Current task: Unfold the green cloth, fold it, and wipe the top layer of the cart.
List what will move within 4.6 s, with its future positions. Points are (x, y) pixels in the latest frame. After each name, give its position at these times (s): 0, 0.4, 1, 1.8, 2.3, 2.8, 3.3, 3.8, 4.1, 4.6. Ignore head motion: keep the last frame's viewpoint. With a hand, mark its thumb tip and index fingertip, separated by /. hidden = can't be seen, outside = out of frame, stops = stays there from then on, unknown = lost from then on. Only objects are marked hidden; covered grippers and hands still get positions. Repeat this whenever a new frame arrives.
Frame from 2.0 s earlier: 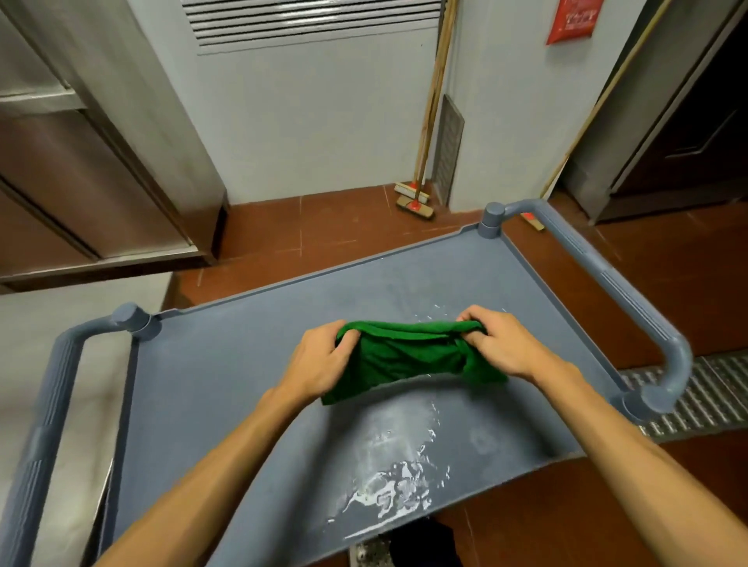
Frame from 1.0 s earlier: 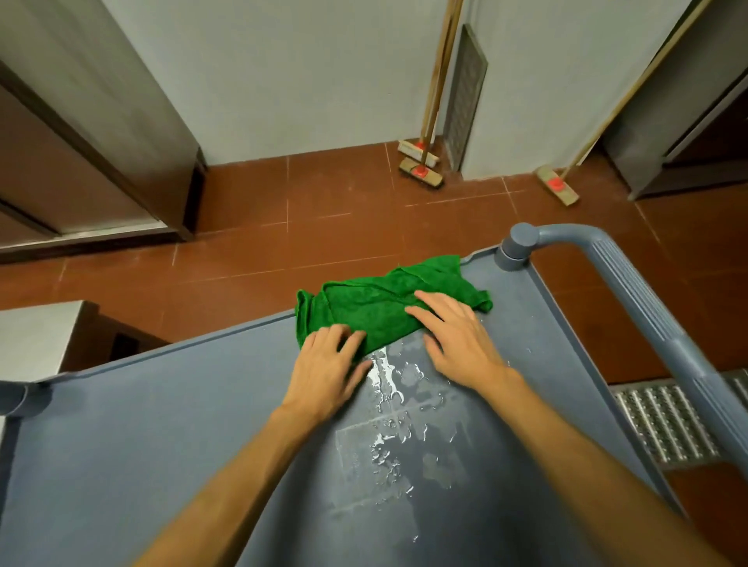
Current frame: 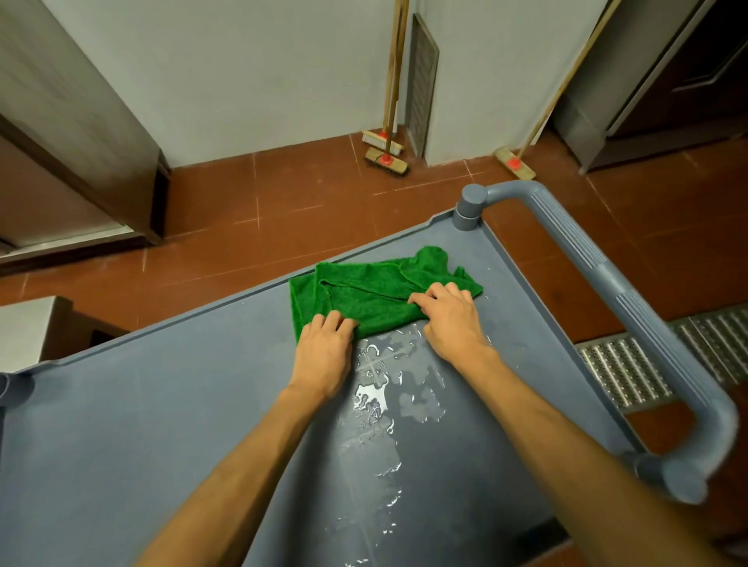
green cloth: (380, 293) (403, 330) (437, 433) (425, 546) outside outside outside outside outside outside
left hand: (344, 337)/(349, 327) (363, 371)/(368, 359) (399, 492)/(400, 475) outside outside outside outside outside outside outside
right hand: (432, 317)/(411, 296) (458, 357)/(435, 333) (501, 459)/(475, 434) (493, 562)/(463, 537) outside/(416, 565) outside outside outside/(290, 555) (285, 532)/(278, 519) outside

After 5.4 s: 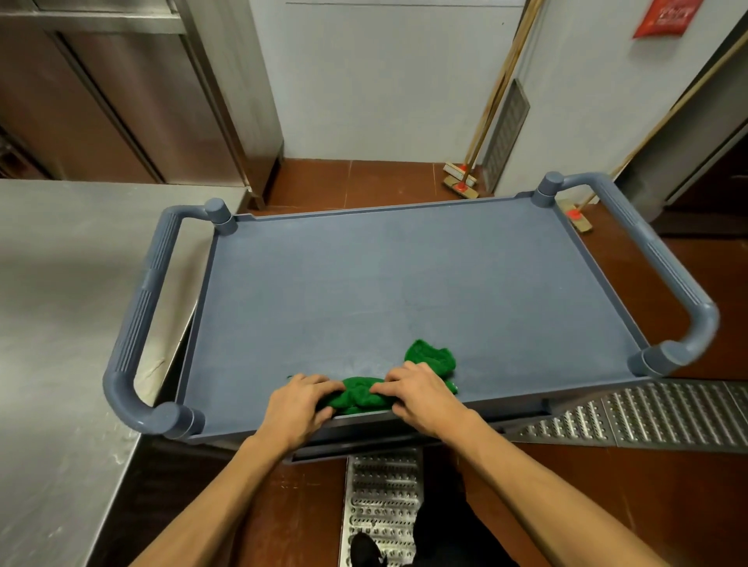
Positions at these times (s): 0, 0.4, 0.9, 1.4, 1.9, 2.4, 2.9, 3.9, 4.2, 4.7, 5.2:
green cloth: (372, 392) (398, 387) (474, 374) (549, 362) (562, 361) (527, 369) (462, 380) (389, 386) (405, 376) (419, 359) (506, 341)
left hand: (334, 409)/(343, 384) (362, 409)/(373, 385) (443, 394)/(452, 367) (522, 375)/(528, 353) (537, 375)/(535, 347) (496, 384)/(500, 357) (426, 392)/(431, 369) (363, 413)/(354, 379) (387, 382)/(373, 359) (402, 348)/(398, 346) (416, 350)/(404, 341)
right hand: (393, 402)/(370, 383) (425, 397)/(401, 379) (509, 385)/(481, 366) (587, 373)/(561, 354) (585, 379)/(572, 345) (551, 379)/(530, 356) (487, 389)/(460, 366) (417, 398)/(419, 356) (411, 396)/(413, 344) (424, 389)/(410, 342) (508, 366)/(499, 321)

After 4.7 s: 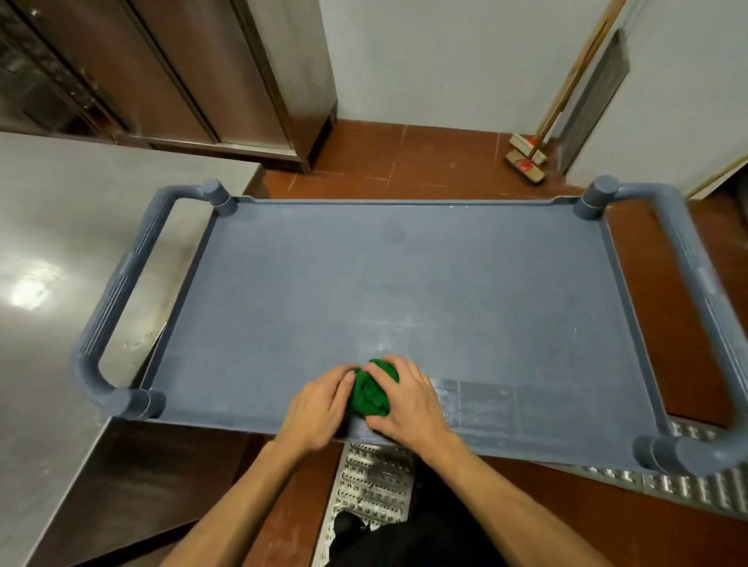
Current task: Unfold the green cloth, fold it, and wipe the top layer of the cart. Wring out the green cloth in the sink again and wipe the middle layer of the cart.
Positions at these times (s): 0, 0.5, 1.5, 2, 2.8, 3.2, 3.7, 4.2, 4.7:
green cloth: (373, 389) (477, 389) (421, 362) (346, 387) outside outside outside hidden hidden
left hand: (352, 376)/(357, 369) (371, 379)/(367, 363) (363, 396)/(363, 379) (315, 422)/(311, 401) outside outside unknown
right hand: (370, 423)/(367, 369) (473, 418)/(476, 364) (406, 382)/(414, 342) (339, 409)/(342, 368) outside outside outside unknown

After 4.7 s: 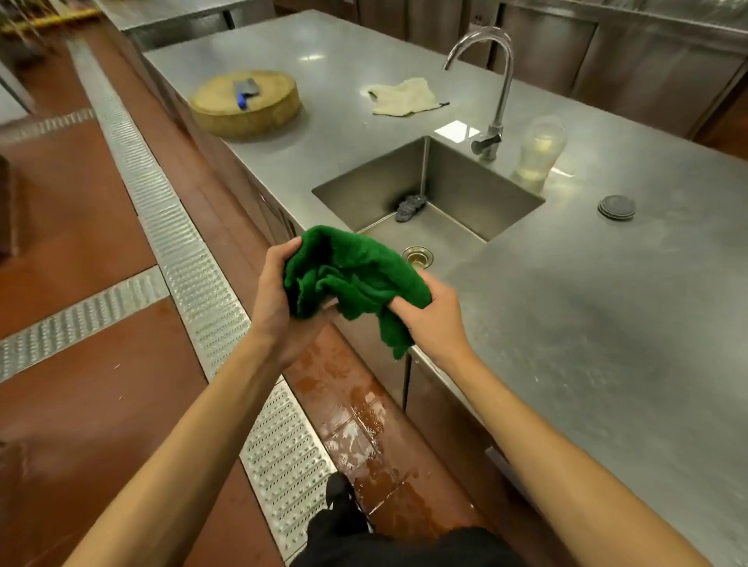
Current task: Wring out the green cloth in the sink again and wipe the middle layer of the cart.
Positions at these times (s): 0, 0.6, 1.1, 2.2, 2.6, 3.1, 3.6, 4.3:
green cloth: (353, 277) (306, 164) (367, 123) (425, 139) (425, 125) (420, 119) (434, 124) (422, 107)
left hand: (311, 243)/(337, 250) (295, 195)/(289, 160) (370, 153)/(365, 117) (422, 150)/(440, 122) (423, 115)/(429, 128) (422, 109)/(423, 116) (439, 113)/(434, 108) (437, 100)/(440, 93)
right hand: (390, 302)/(387, 285) (325, 153)/(325, 138) (365, 128)/(370, 114) (425, 146)/(434, 138) (435, 140)/(451, 127) (429, 142)/(445, 90) (434, 144)/(453, 131) (404, 130)/(410, 129)

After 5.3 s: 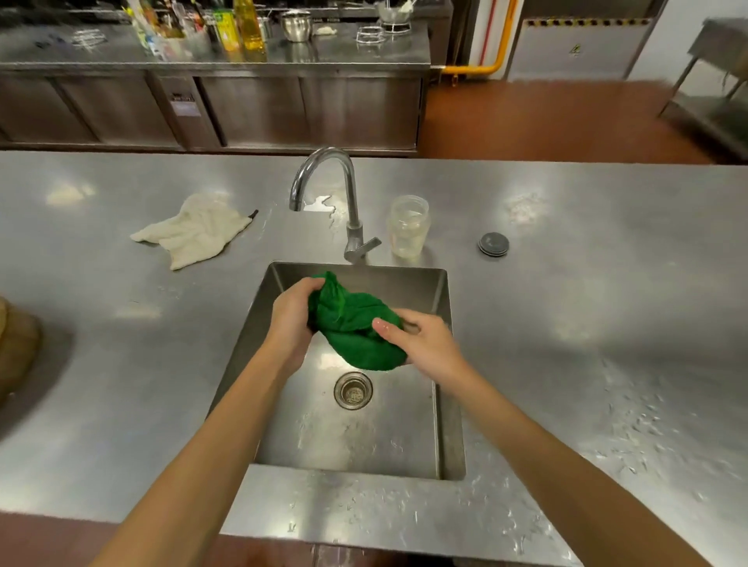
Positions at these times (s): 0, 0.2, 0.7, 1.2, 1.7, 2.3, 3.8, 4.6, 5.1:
green cloth: (356, 325) (391, 341) (627, 414) outside hidden hidden hidden hidden hidden
left hand: (325, 282)/(334, 287) (358, 294)/(364, 303) (619, 392)/(605, 386) outside outside unknown
right hand: (377, 325)/(375, 315) (414, 318)/(419, 333) (713, 368)/(640, 367) outside unknown

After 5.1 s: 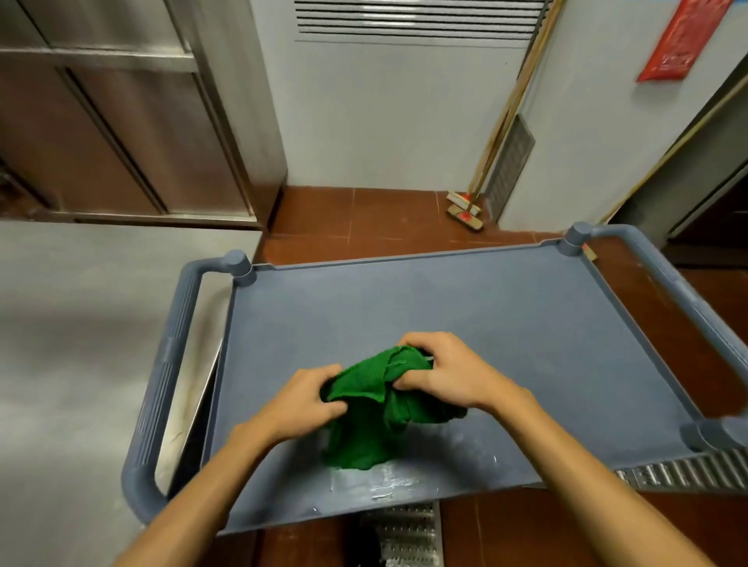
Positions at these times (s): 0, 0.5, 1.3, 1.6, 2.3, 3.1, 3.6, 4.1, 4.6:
green cloth: (380, 400) (359, 438) (377, 431) (400, 433) (508, 410) (616, 380) (596, 337) (593, 320) (626, 383)
left hand: (342, 408)/(344, 398) (321, 412)/(325, 412) (315, 419)/(303, 399) (348, 400)/(319, 391) (449, 384)/(421, 378) (451, 388)/(425, 381) (447, 398)/(422, 379) (453, 410)/(418, 377) (456, 408)/(420, 382)
right hand: (394, 383)/(398, 371) (391, 410)/(399, 400) (322, 464)/(324, 423) (354, 463)/(351, 426) (496, 423)/(489, 391) (602, 380)/(605, 356) (584, 324)/(584, 310) (580, 306)/(581, 295) (608, 388)/(599, 382)

